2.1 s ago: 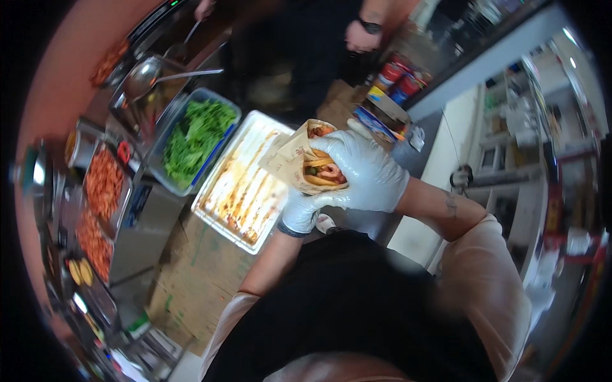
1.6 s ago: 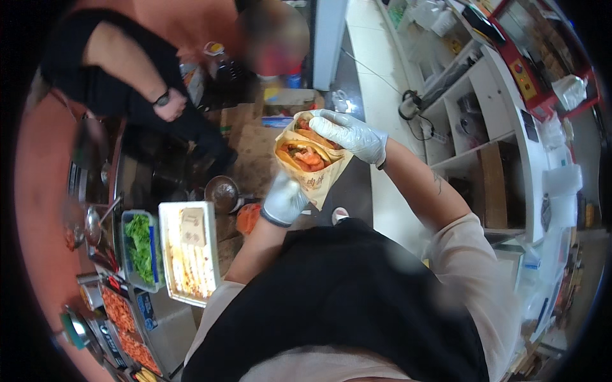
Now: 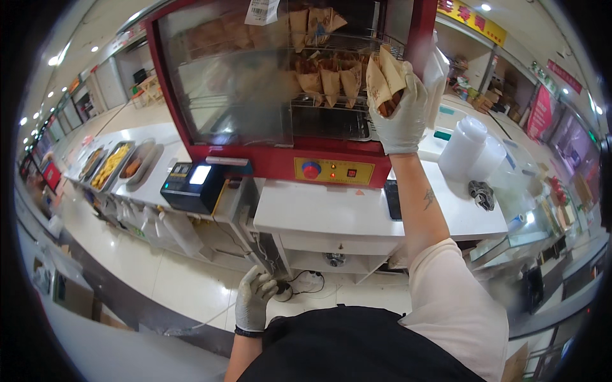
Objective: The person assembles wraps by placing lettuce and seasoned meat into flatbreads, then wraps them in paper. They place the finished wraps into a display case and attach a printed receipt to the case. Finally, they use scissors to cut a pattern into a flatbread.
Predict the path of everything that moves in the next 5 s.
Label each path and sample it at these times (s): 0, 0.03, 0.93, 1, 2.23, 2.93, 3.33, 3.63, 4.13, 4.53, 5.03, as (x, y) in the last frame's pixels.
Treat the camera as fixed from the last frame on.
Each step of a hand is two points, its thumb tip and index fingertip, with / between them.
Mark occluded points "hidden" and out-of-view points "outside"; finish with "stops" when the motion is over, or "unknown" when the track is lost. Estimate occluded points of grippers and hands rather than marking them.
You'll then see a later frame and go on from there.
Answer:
two filled flatbread wraps in brown paper bags: (385, 80) (383, 80) (389, 95) (387, 91) (381, 92) (385, 93) (380, 96) (383, 93) (379, 88) stops
sliding glass door of the display case: (229, 76) (229, 76) (229, 76) (229, 76) (229, 76) (229, 76) (229, 76) (229, 76) (234, 67) (250, 85) (320, 84)
left hand: (246, 282)/(258, 268) (242, 278)/(255, 265) (209, 226)/(234, 230) (209, 224)/(234, 228) (214, 221)/(234, 227) (211, 223)/(233, 227) (216, 221)/(238, 226) (217, 220)/(240, 225) (228, 220)/(247, 225) (227, 216)/(249, 219) (178, 196)/(183, 190)
right hand: (378, 96)/(410, 65) (377, 95)/(409, 66) (384, 87)/(397, 84) (382, 83)/(390, 85) (368, 83)/(385, 77) (369, 80)/(383, 65) (370, 80)/(380, 73) (370, 76)/(378, 73) (292, 127)/(305, 124) (311, 125)/(314, 124) (343, 151)/(342, 137)

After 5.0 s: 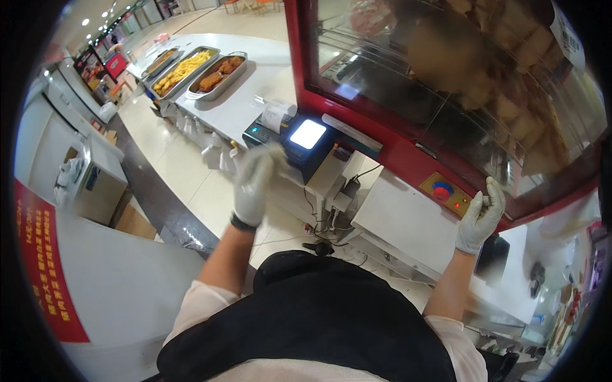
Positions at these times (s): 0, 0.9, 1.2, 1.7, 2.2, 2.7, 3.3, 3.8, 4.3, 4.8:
long white printed receipt: (274, 115) (274, 112) (268, 108) (306, 104) (313, 131) (317, 127) (307, 126) (300, 115) (284, 127) (277, 141)
left hand: (268, 159)/(275, 150) (272, 93)/(274, 81) (263, 88)/(263, 71) (285, 81)/(284, 59) (278, 98)/(270, 84) (278, 95)/(269, 80) (275, 97)/(256, 78) (269, 92)/(270, 72) (262, 97)/(269, 98) (270, 93)/(279, 94)
right hand: (483, 193)/(492, 181) (441, 195)/(439, 183) (425, 191)/(422, 181) (356, 158)/(357, 106) (352, 171)/(329, 135) (340, 150)/(335, 145) (343, 156)/(341, 155) (345, 142)/(345, 141) (324, 166)/(326, 165) (296, 196)/(301, 192)

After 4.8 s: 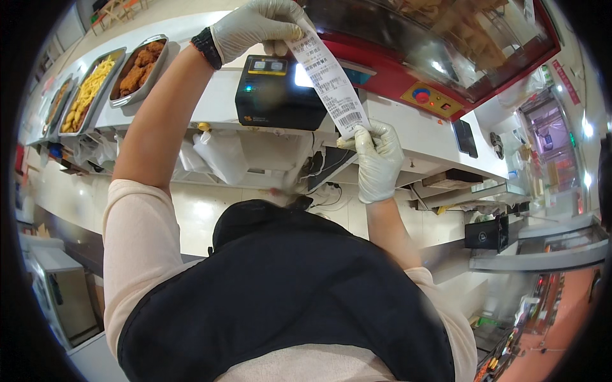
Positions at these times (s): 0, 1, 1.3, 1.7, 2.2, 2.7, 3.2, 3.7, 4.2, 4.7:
long white printed receipt: (330, 78) (345, 98) (376, 30) hidden hidden hidden hidden hidden hidden hidden
long white printed receipt: (520, 0) (520, 0) (520, 0) (520, 0) (520, 0) (520, 0) (520, 0) (520, 0) (520, 0) outside
left hand: (300, 32)/(305, 33) (299, 60)/(310, 57) (186, 38)/(207, 35) (184, 131)/(217, 122) (164, 189)/(190, 177) (169, 198)/(198, 186) (170, 204)/(195, 190) (175, 201)/(198, 188) (199, 176)/(220, 170) (214, 164)/(234, 155)
right hand: (359, 128)/(359, 123) (385, 134)/(385, 124) (408, 80)/(397, 79) outside outside outside unknown

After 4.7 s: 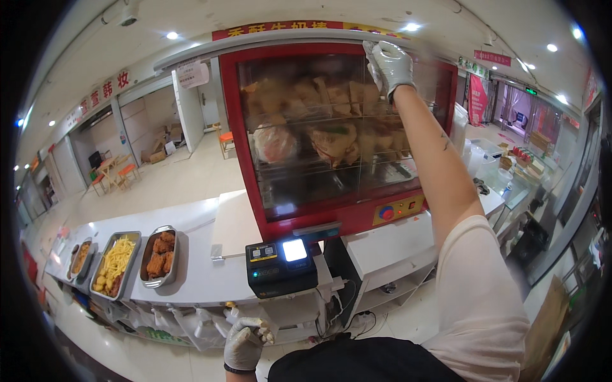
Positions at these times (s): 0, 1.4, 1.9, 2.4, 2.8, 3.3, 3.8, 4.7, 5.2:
long white printed receipt: (373, 65) (219, 86) (211, 89) hidden hidden hidden hidden hidden hidden
left hand: (244, 331)/(256, 323) (220, 349)/(231, 341) (228, 346)/(241, 338) (365, 286)/(374, 288) (480, 246)/(483, 250) (526, 233)/(528, 238) (560, 240)/(561, 245) unknown
right hand: (371, 48)/(372, 45) (217, 64)/(217, 53) (293, 180)/(289, 158) (440, 273)/(439, 261) (505, 285)/(504, 282) (533, 291)/(532, 290) (550, 303)/(550, 304) unknown

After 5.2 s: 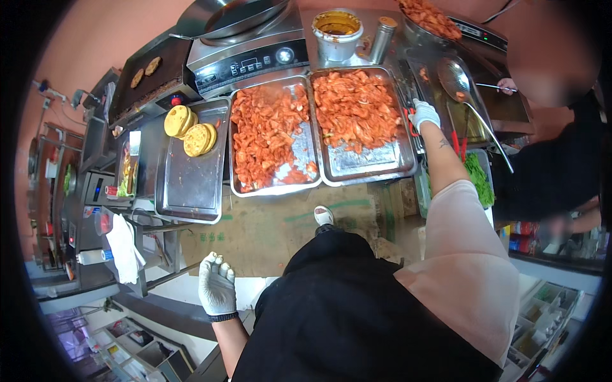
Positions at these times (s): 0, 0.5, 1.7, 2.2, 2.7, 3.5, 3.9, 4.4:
red-handled scissors: (409, 118) (429, 92) (269, 139) (227, 158) (230, 154) (229, 150) (231, 154) (234, 156)
round pale yellow flatbread: (197, 139) (197, 139) (187, 138) (179, 143) (190, 143) (193, 154) (195, 158) (196, 168)
left hand: (205, 264)/(212, 255) (229, 157)/(240, 153) (187, 148)/(185, 140) (169, 151)/(179, 135) (184, 149)/(194, 132) (192, 161)/(195, 138) (196, 164)/(200, 142) (199, 170)/(204, 149)
right hand: (415, 116)/(419, 101) (430, 93)/(433, 89) (261, 151)/(261, 134) (219, 146)/(216, 166) (214, 154)/(219, 168) (217, 150)/(238, 178) (217, 149)/(249, 180) (221, 157)/(253, 183)

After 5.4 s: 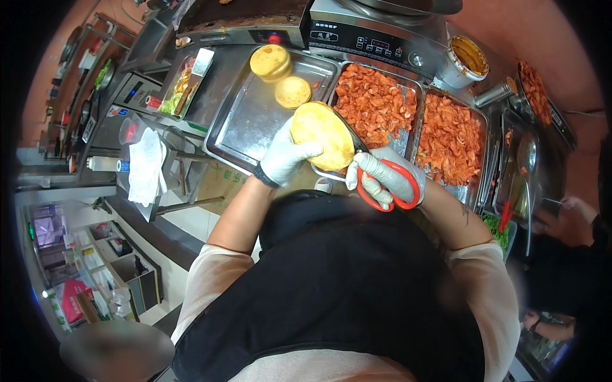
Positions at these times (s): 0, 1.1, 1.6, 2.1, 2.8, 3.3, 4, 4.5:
red-handled scissors: (373, 166) (374, 172) (368, 173) (369, 162) (344, 142) (351, 150) (374, 159) (384, 173)
round pale yellow flatbread: (322, 137) (312, 143) (304, 148) (270, 139) (264, 134) stops
round yellow flatbread with browned underside: (293, 92) (293, 92) (293, 92) (293, 92) (280, 93) (281, 106) (322, 125) (322, 143)
left hand: (322, 147)/(323, 112) (311, 149)/(313, 116) (306, 155)/(309, 127) (274, 143)/(268, 130) (264, 93)/(278, 86) (272, 113)/(283, 98) (320, 134)/(318, 109) (318, 148)/(320, 122)
right hand: (361, 152)/(357, 187) (365, 169)/(364, 191) (343, 179)/(354, 191) (355, 158)/(364, 180) (337, 140)/(331, 157) (336, 146)/(335, 169) (363, 153)/(355, 179) (369, 170)/(368, 192)

